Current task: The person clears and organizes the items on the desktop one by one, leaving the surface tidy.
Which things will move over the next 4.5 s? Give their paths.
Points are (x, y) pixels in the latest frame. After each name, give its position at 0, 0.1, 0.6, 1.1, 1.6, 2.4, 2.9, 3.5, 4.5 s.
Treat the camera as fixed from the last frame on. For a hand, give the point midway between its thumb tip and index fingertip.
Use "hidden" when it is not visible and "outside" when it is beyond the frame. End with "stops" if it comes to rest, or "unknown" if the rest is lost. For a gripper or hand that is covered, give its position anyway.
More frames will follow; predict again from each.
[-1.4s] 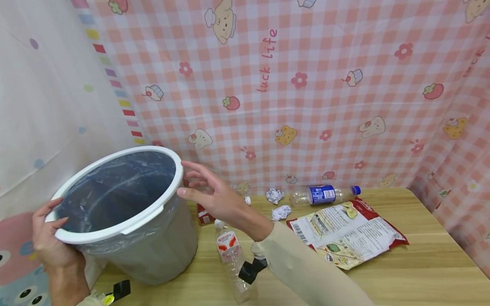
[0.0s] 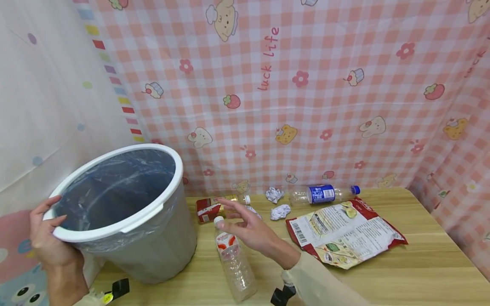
right hand: (218, 208) (219, 211) (227, 221) (231, 231) (230, 240) (230, 250) stops

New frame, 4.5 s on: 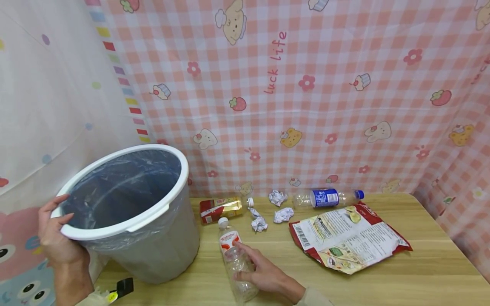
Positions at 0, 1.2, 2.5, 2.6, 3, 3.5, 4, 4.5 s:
clear plastic bottle with white and red label: (237, 262) (240, 252) (246, 232) (245, 231) (244, 225) (240, 214) (234, 202) (228, 187)
right hand: (233, 252) (240, 240) (247, 223) (247, 222) (246, 218) (243, 207) (241, 196) (238, 180)

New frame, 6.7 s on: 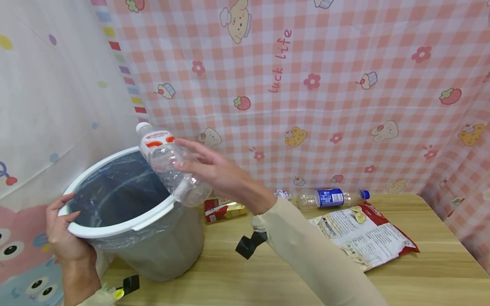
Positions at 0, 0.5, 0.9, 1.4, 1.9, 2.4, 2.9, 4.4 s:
clear plastic bottle with white and red label: (171, 166) (156, 170) (150, 173) (148, 175) (145, 175) (145, 177) (146, 192) hidden
right hand: (178, 152) (161, 155) (152, 160) (147, 160) (143, 159) (144, 161) (147, 161) (176, 172)

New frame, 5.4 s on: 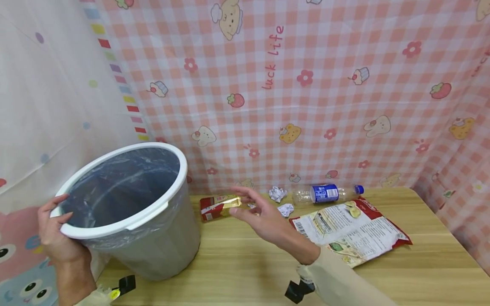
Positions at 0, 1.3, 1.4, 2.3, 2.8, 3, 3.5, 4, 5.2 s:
red and white snack bag: (349, 231) (349, 231) (349, 231) (349, 231) (347, 228) (348, 228) (350, 229) (354, 229) (370, 226)
right hand: (230, 196) (328, 223) (335, 226) (347, 237) (345, 231) (346, 231) (356, 230) (362, 229) (362, 206)

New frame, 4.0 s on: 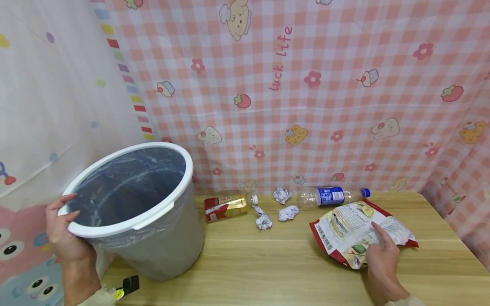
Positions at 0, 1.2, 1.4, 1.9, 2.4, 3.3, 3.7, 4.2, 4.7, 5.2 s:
red and white snack bag: (361, 233) (379, 230) (378, 230) (377, 229) (373, 225) (358, 218) (353, 216) (348, 214) (341, 212) (327, 208)
right hand: (368, 233) (369, 209) (367, 208) (364, 203) (360, 199) (346, 194) (341, 192) (335, 190) (328, 188) (314, 184)

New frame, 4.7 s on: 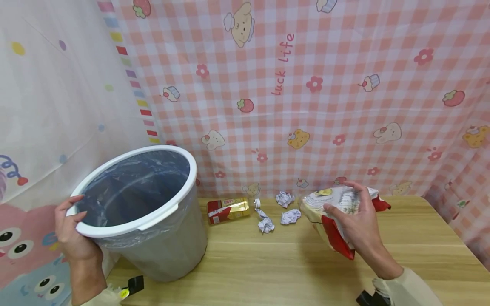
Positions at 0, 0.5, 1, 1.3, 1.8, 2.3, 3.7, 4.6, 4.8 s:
red and white snack bag: (342, 214) (329, 210) (316, 203) (308, 198) (289, 186) (274, 171) (215, 165) (183, 163) (173, 167)
right hand: (330, 191) (316, 187) (305, 181) (297, 176) (280, 165) (266, 149) (206, 136) (165, 137) (156, 141)

